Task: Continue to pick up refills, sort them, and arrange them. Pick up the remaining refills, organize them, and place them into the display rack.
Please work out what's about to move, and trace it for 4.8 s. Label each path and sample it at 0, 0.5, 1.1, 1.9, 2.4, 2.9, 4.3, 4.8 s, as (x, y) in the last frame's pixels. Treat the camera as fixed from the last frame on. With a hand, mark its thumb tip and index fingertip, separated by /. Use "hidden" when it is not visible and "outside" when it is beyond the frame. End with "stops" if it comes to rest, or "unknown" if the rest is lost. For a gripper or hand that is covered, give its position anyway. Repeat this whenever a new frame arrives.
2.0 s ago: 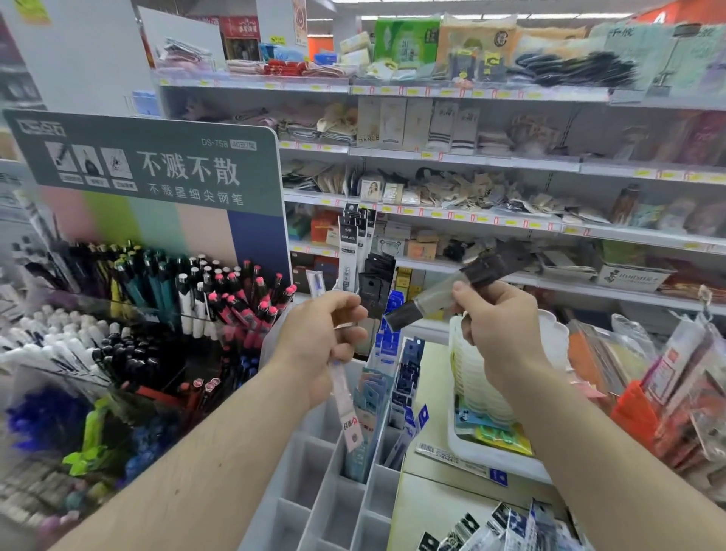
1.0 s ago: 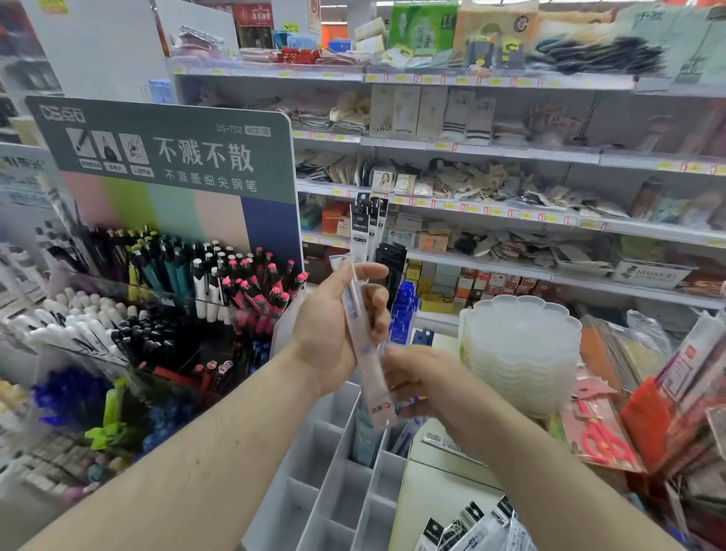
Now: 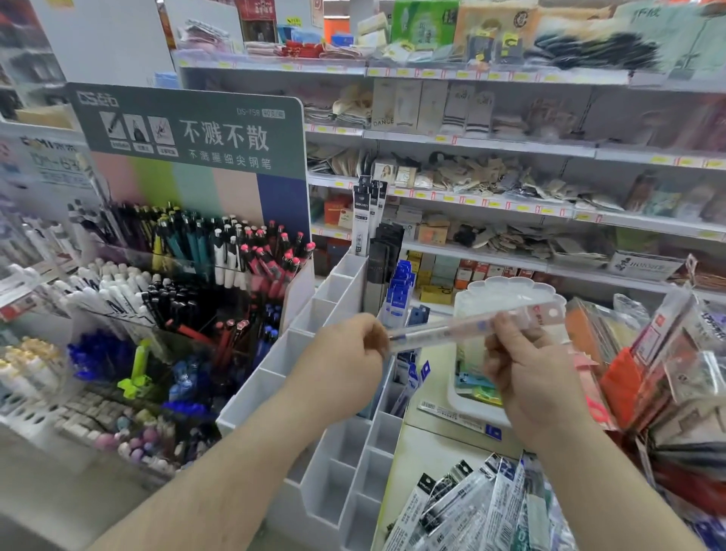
pale pink refill pack: (474, 327) (409, 382) (386, 382) (362, 381) stops
bunch of assorted refill packs: (454, 506) (454, 506) (454, 506) (454, 506) (454, 506) (519, 526) (493, 435) (482, 457)
blue-topped white refill pack: (458, 419) (458, 419) (458, 419) (458, 419) (449, 446) (469, 434) (458, 409) (475, 466)
left hand: (370, 348)/(389, 352) (342, 378)/(371, 363) (367, 361)/(390, 301) (457, 531)/(425, 493) outside/(437, 504) outside/(433, 501) (469, 448)/(457, 422) (485, 489)/(458, 449)
right hand: (496, 319)/(488, 328) (416, 369)/(412, 388) (375, 382)/(371, 389) (448, 448)/(459, 441) (461, 469)/(456, 444) (486, 428)/(474, 426) (478, 546)/(474, 460) (446, 505)/(432, 457)

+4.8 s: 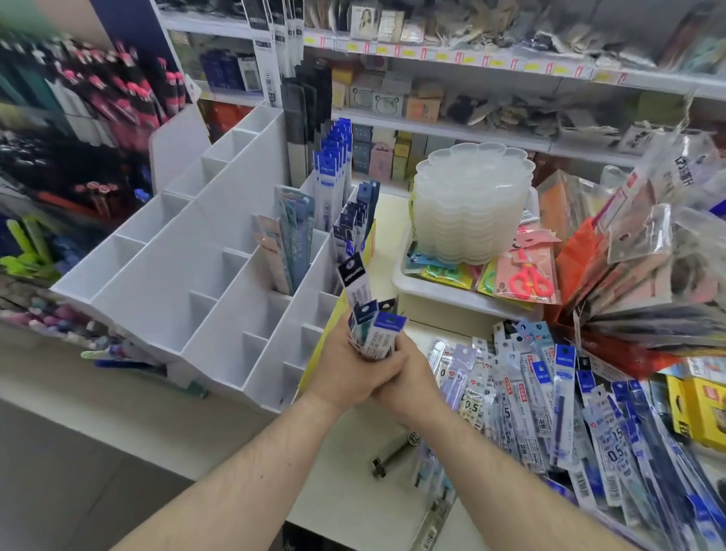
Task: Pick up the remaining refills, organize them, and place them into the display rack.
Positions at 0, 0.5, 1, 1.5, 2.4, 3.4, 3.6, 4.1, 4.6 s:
bunch of assorted refill packs: (369, 324) (364, 330) (355, 333) (382, 329) (328, 308) (318, 296) (326, 290) (331, 300) (325, 293)
cream 0.5 refill pack: hidden hidden hidden (371, 333) (281, 308) (322, 299) (357, 277) (375, 306) (375, 288)
black-topped refill pack: hidden hidden hidden hidden (307, 267) (315, 291) (317, 296) (350, 314) (341, 350)
blue-topped white refill pack: (383, 335) hidden hidden hidden hidden hidden (255, 326) (308, 338) (297, 311)
green 0.5 refill pack: hidden hidden hidden hidden (289, 275) (278, 269) (287, 268) (315, 283) (316, 270)
left hand: (400, 356)/(384, 322) (400, 352)/(374, 302) (380, 353)/(357, 308) (374, 324)/(349, 278) (326, 303)/(338, 306) (295, 296)/(316, 286) (306, 292)/(327, 282) (328, 328)/(360, 301) (337, 326)/(340, 293)
right hand: (363, 370)/(354, 329) (348, 381)/(354, 339) (339, 397)/(352, 345) (340, 370)/(353, 341) (305, 355)/(316, 317) (308, 307)/(290, 284) (339, 292)/(315, 266) (325, 316)/(331, 295) (324, 302)/(331, 291)

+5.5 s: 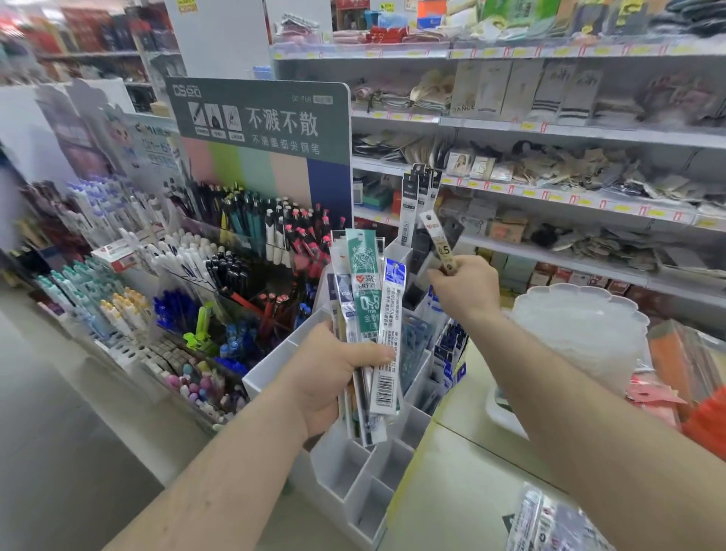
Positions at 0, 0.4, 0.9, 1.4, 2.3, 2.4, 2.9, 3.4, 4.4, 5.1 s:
bunch of assorted refill packs: (361, 335) (364, 343) (397, 386) (401, 401) (367, 383) (368, 384) (364, 381) (332, 329) (299, 317) (328, 325)
cream 0.5 refill pack: (441, 250) (426, 260) (486, 374) (490, 378) (453, 371) (442, 378) (488, 404) (479, 314) (405, 292) (386, 324)
blue-topped white refill pack: (389, 337) (392, 346) (443, 393) (454, 410) (437, 383) (430, 386) (433, 392) hidden hidden hidden
green 0.5 refill pack: (366, 307) (371, 315) (413, 360) (423, 388) (387, 369) (389, 370) (386, 361) (353, 310) (317, 292) (349, 304)
navy-topped Deli refill pack: (351, 347) (356, 349) (395, 403) (396, 418) (365, 406) (366, 410) (360, 406) (330, 360) (300, 347) (330, 355)
left hand: (389, 357)/(392, 330) (393, 368)/(395, 340) (434, 409)/(438, 377) (426, 422)/(435, 402) (397, 398)/(402, 388) (397, 401)/(402, 392) (405, 405)/(402, 383) (365, 341)/(371, 319) (332, 324)/(334, 302) (362, 335)/(365, 310)
right hand: (433, 268)/(437, 288) (419, 287)/(429, 293) (433, 376)/(440, 381) (443, 366)/(457, 381) (432, 384)/(438, 396) (424, 395)/(433, 409) (488, 378)/(469, 396) (481, 307)/(477, 313) (397, 292)/(393, 297) (429, 289)/(433, 282)

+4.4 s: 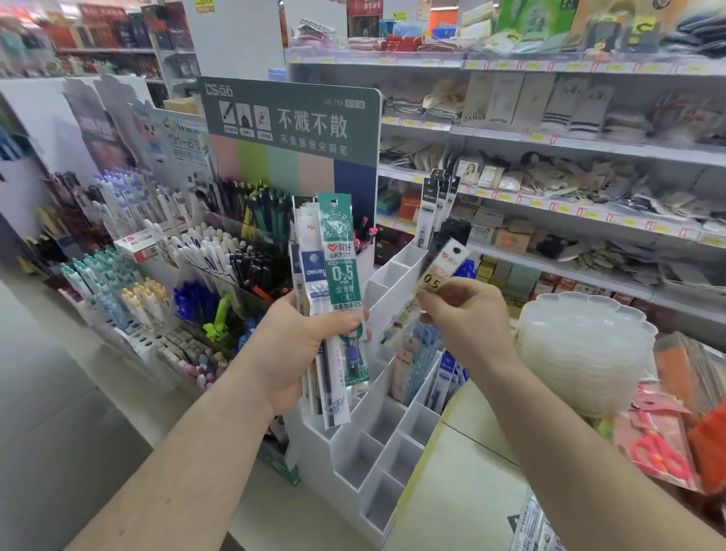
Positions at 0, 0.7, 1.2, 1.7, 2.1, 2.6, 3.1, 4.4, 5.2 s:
bunch of assorted refill packs: (326, 309) (353, 318) (428, 388) (363, 333) (354, 332) (349, 326) (336, 317) (420, 376) (429, 368)
cream 0.5 refill pack: (427, 291) (405, 320) stops
green 0.5 refill pack: (344, 286) (374, 299) (446, 348) (512, 337) (455, 413) (427, 422) (351, 458) hidden hidden
navy-topped Deli refill pack: (326, 339) (354, 347) (430, 405) (361, 354) (353, 357) (348, 355) (336, 345) (421, 400) (510, 386)
gold refill pack with black top: hidden hidden hidden (381, 309) (375, 309) (371, 306) (357, 297) (441, 355) (448, 342)
cream 0.5 refill pack: hidden hidden hidden (352, 255) (344, 257) (341, 255) (322, 244) (416, 296) (436, 369)
left hand: (357, 317)/(358, 297) (386, 329)/(388, 306) (464, 370)/(467, 367) (388, 346)/(391, 320) (378, 352)/(377, 321) (375, 350)/(378, 322) (363, 340)/(367, 313) (451, 381)/(446, 364) (463, 382)/(452, 362)
right hand: (418, 291)/(415, 295) (450, 289)/(453, 282) (438, 393)/(454, 353) (505, 371)/(499, 379) (424, 451)/(426, 457) (402, 467)/(410, 480) (349, 472)/(360, 472) (419, 407)/(455, 367) (489, 384)/(489, 384)

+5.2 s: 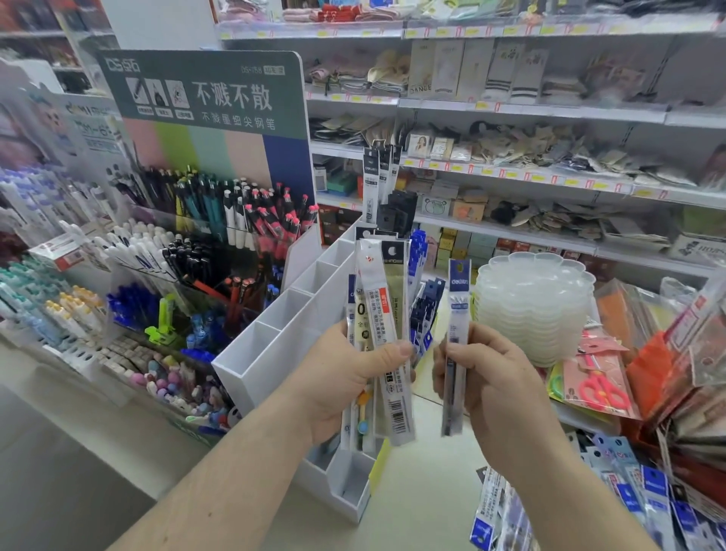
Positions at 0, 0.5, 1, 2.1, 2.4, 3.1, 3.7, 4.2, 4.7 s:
bunch of assorted refill packs: (380, 341) (382, 348) (376, 343) (371, 354) (370, 349) (333, 336) (320, 353) (341, 351) (341, 349)
navy-topped Deli refill pack: (456, 347) (456, 332) (481, 334) (475, 326) (462, 321) (498, 350) (396, 454) (466, 385) (473, 364)
gold refill pack with black top: (396, 312) (400, 325) (404, 337) (434, 348) (421, 344) (436, 371) (362, 468) (364, 461) (364, 461)
cream 0.5 refill pack: (387, 341) (405, 357) (444, 355) (449, 354) (433, 349) (477, 373) (392, 442) (442, 401) (431, 364)
white refill pack with red label: hidden hidden hidden (391, 360) (391, 347) (346, 336) (336, 352) (354, 355) (355, 353)
cream 0.5 refill pack: hidden (383, 331) (371, 327) (366, 346) (364, 338) (324, 327) (314, 345) (333, 340) (332, 341)
left hand: (411, 350)/(404, 332) (419, 382)/(424, 335) (416, 360)/(405, 330) (403, 370)/(411, 348) (401, 359)/(407, 333) (358, 360)/(362, 335) (348, 370)/(348, 338) (362, 371)/(365, 344) (362, 370)/(364, 351)
right hand: (439, 348)/(434, 347) (389, 342)/(407, 339) (425, 336)/(430, 331) (420, 320)/(413, 315) (404, 311)/(404, 321) (452, 326)/(458, 351) (362, 445)/(386, 462) (435, 370)/(419, 365) (432, 344)/(434, 359)

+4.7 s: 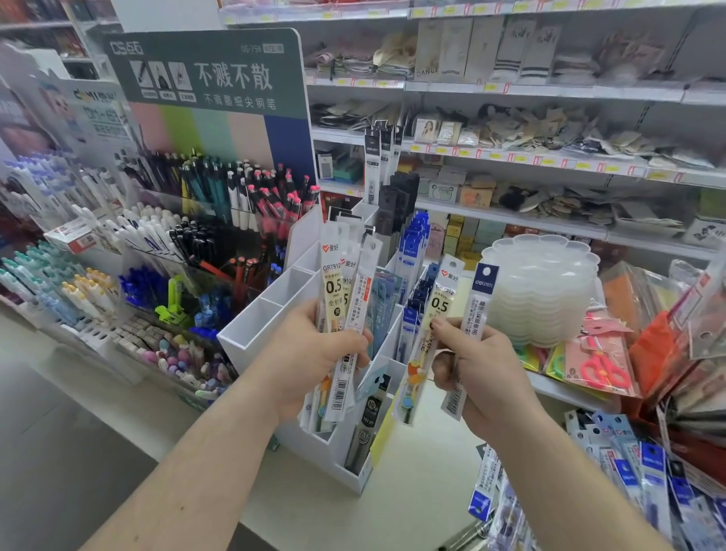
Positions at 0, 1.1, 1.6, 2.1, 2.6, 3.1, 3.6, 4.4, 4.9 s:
bunch of assorted refill packs: (340, 324) (301, 290) (336, 297) (339, 297) (354, 298) (345, 303) (365, 318) (371, 337) (368, 337)
navy-topped Deli refill pack: (470, 339) (385, 240) (403, 272) (507, 257) (445, 297) (425, 325) hidden hidden hidden
cream 0.5 refill pack: (429, 339) (358, 276) hidden hidden hidden hidden hidden hidden hidden
white refill pack with red label: (354, 327) (321, 291) (354, 296) (357, 297) (371, 298) (364, 302) (386, 322) (437, 320) (452, 332)
cream 0.5 refill pack: (332, 316) (291, 282) (328, 288) (328, 289) (345, 288) (336, 294) (358, 313) (396, 325) (416, 325)
left hand: (361, 343)/(363, 325) (332, 303)/(329, 282) (364, 310)/(363, 284) (367, 310)/(367, 286) (381, 308)/(376, 284) (374, 312)/(367, 290) (394, 338)/(392, 315) (402, 353)/(412, 325) (398, 344)/(394, 326)
right hand: (430, 320)/(431, 333) (354, 251)/(369, 266) (395, 266)/(380, 262) (504, 260)/(506, 261) (446, 298)/(445, 301) (445, 334)/(428, 332) (385, 289)/(387, 292) (379, 321)/(387, 315) (414, 311)/(411, 321)

